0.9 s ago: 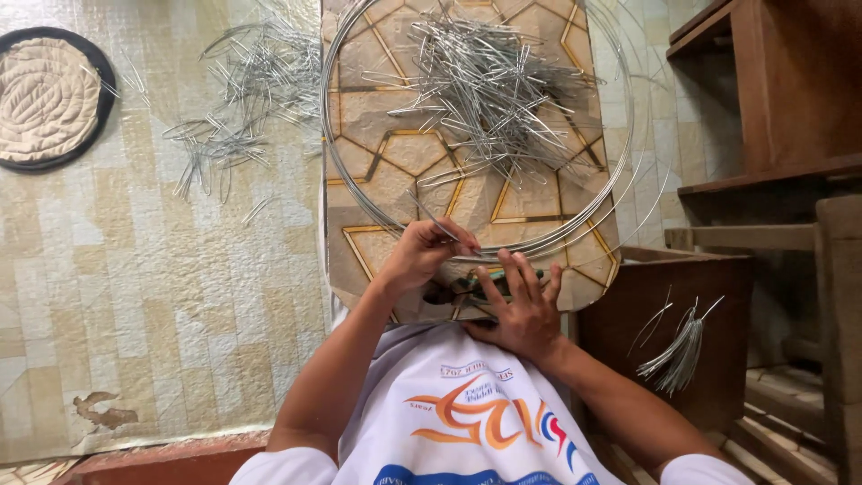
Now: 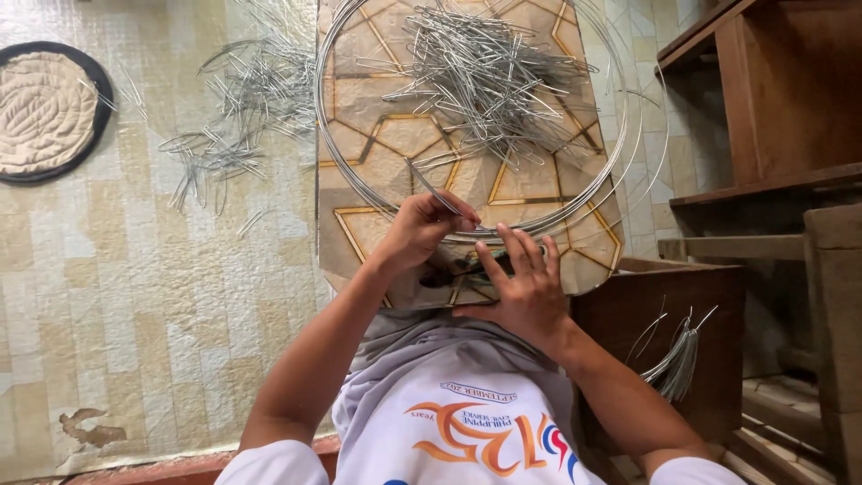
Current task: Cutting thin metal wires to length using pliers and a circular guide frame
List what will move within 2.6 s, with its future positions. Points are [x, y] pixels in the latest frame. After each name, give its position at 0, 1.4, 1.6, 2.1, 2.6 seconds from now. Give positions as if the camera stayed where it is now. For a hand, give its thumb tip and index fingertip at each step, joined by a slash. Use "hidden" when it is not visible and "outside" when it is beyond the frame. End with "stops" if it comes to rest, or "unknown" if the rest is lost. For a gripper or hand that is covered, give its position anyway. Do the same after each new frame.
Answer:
short thin metal wire piece: [439, 198] [450, 172] [445, 179] [443, 183] [429, 158]
circular coil of wire: [471, 97] [470, 80] [465, 65] stops
pile of cut wire pieces: [485, 78] [485, 78] [485, 78] [485, 78] outside
left hand: [475, 227]/[476, 215] [480, 193]/[485, 183] [477, 204]/[484, 195] [470, 201]/[472, 202] [465, 181]/[468, 182]
right hand: [450, 312]/[477, 245] [450, 282]/[482, 222] [450, 290]/[479, 227] [457, 37]/outside [436, 18]/outside

